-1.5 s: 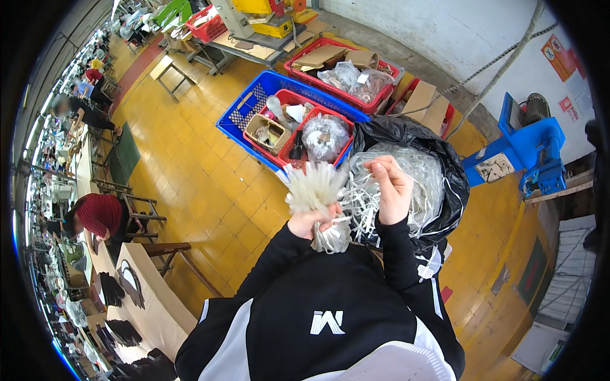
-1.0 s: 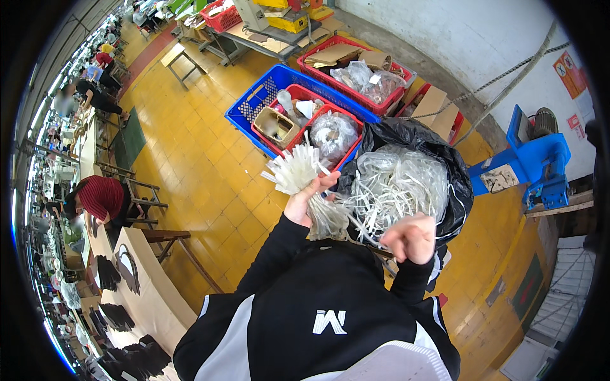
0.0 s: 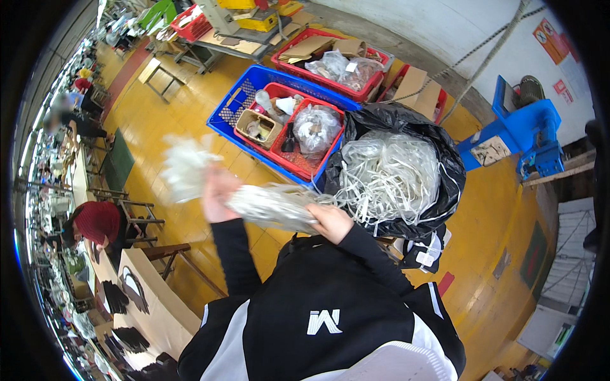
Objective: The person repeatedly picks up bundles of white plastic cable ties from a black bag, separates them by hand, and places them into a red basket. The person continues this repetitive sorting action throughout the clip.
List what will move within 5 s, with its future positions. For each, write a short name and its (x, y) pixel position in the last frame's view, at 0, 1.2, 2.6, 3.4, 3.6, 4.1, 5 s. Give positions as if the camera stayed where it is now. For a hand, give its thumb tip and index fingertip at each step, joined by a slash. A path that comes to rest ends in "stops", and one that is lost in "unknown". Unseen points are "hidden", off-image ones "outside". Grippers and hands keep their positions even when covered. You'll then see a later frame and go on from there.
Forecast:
bundle of white plastic strips: (246, 201) (134, 261) (228, 221) (256, 180) (246, 180) (240, 191) (133, 257)
left hand: (206, 171)/(215, 168) (72, 321)/(71, 312) (189, 196)/(198, 198) (261, 170)/(270, 167) (247, 166)/(258, 163) (216, 168)/(222, 162) (80, 320)/(79, 316)
right hand: (308, 222)/(308, 212) (429, 174)/(434, 164) (353, 184)/(354, 180) (336, 217)/(334, 214) (337, 228)/(337, 227) (354, 226)/(355, 226) (365, 173)/(363, 169)

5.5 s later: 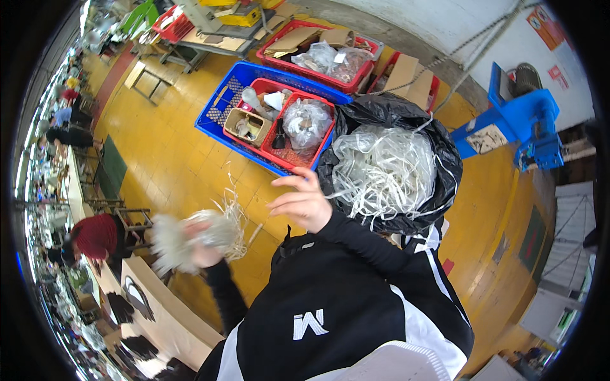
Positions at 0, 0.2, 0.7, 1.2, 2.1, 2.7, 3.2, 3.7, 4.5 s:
bundle of white plastic strips: (191, 238) (243, 206) (162, 214) (142, 253) (241, 206) (264, 187) (220, 191) (170, 221) (157, 249)
left hand: (190, 235)/(188, 224) (261, 208)/(272, 196) (78, 248)/(79, 244) (73, 309)/(77, 299) (229, 191)/(238, 186) (273, 178)/(282, 175) (190, 171)/(199, 161) (119, 234)/(122, 229) (96, 274)/(98, 271)
right hand: (289, 210)/(278, 211) (275, 216)/(266, 215) (340, 226)/(334, 219) (386, 192)/(390, 170) (382, 181)/(378, 182) (330, 216)/(327, 215) (402, 218)/(400, 218) (422, 233)/(422, 236) (380, 203)/(387, 195)

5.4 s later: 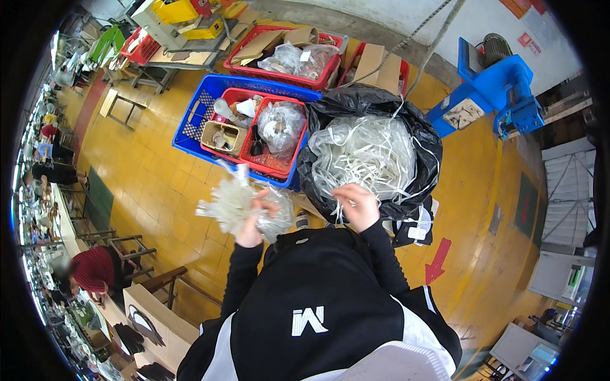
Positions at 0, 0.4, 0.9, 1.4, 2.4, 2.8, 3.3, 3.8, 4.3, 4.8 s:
bundle of white plastic strips: (240, 205) (255, 218) (148, 249) (179, 229) (240, 204) (253, 192) (261, 187) (246, 195) (150, 248) (153, 249)
left hand: (254, 204)/(265, 191) (275, 218)/(275, 220) (107, 361)/(101, 347) (166, 229)/(164, 224) (242, 198)/(250, 193) (266, 191)/(271, 188) (273, 182)/(287, 182) (255, 190)/(265, 187) (99, 349)/(99, 338) (117, 262)/(124, 255)
right hand: (340, 197)/(335, 192) (294, 220)/(291, 194) (333, 198)/(333, 187) (342, 170)/(344, 170) (300, 179)/(296, 178) (292, 207)/(290, 202) (295, 210)/(296, 209) (295, 209)/(293, 205) (347, 189)/(349, 192) (309, 163)/(314, 165)

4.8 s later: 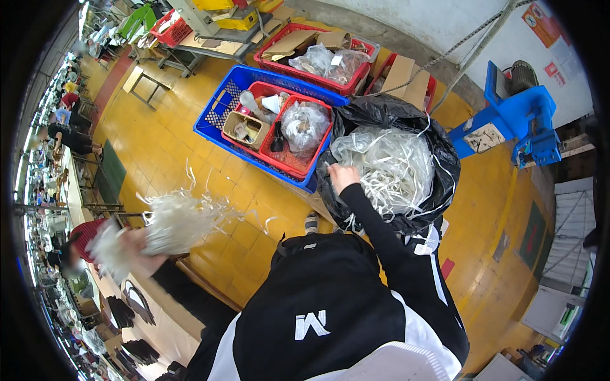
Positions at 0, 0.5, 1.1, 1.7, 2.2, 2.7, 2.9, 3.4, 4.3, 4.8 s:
bundle of white plastic strips: (162, 231) (256, 187) (193, 199) (154, 244) (238, 204) (241, 212) (254, 204) (299, 205) (159, 261) (180, 222)
left hand: (124, 238)/(132, 233) (261, 179)/(274, 169) (138, 208)/(139, 207) (101, 289)/(99, 277) (224, 192)/(237, 188) (212, 191)/(221, 191) (248, 189)/(256, 186) (290, 204)/(303, 190) (90, 307)/(89, 304) (140, 214)/(144, 208)
right hand: (329, 167)/(333, 170) (303, 211)/(301, 211) (327, 208)/(328, 205) (374, 186)/(375, 185) (320, 183)/(319, 178) (400, 204)/(402, 204) (391, 190)/(392, 191) (322, 212)/(321, 209) (383, 193)/(384, 193) (396, 182)/(400, 177)

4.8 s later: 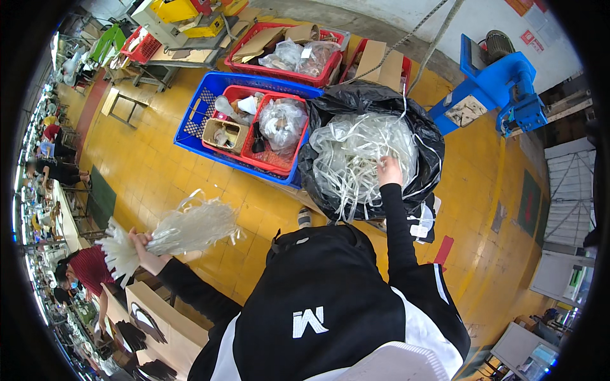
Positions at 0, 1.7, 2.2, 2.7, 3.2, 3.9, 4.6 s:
bundle of white plastic strips: (170, 236) (295, 195) (303, 209) (284, 217) (285, 189) (276, 190) (272, 198)
left hand: (130, 235)/(133, 229) (283, 197)/(295, 183) (296, 195)/(306, 191) (274, 203)/(284, 206) (306, 191)/(307, 181) (293, 189)/(296, 187) (277, 188)/(285, 182)
right hand: (379, 166)/(382, 160) (343, 161)/(337, 170) (322, 179)/(316, 185) (322, 179)/(316, 187) (319, 182)/(317, 184) (320, 194)/(316, 208) (325, 203)/(327, 216)

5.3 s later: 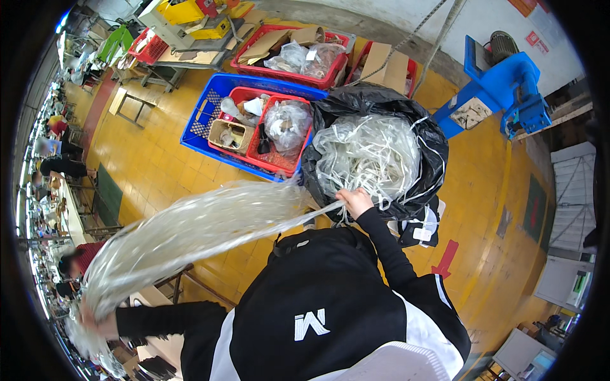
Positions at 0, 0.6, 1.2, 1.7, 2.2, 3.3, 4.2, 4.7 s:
bundle of white plastic strips: (162, 243) (135, 265) (258, 194) (223, 196) (207, 202) (172, 232) (249, 195) (202, 205)
left hand: (81, 318)/(76, 301) (106, 284)/(106, 277) (269, 196)/(282, 188) (206, 178)/(216, 177) (185, 184)/(193, 181) (135, 235)/(140, 230) (254, 188)/(268, 184) (188, 188)/(198, 181)
right hand: (338, 196)/(340, 197) (359, 170)/(363, 172) (292, 216)/(289, 212) (337, 219)/(341, 219) (353, 222)/(358, 221) (366, 159)/(366, 155) (297, 217)/(302, 217) (336, 223)/(343, 224)

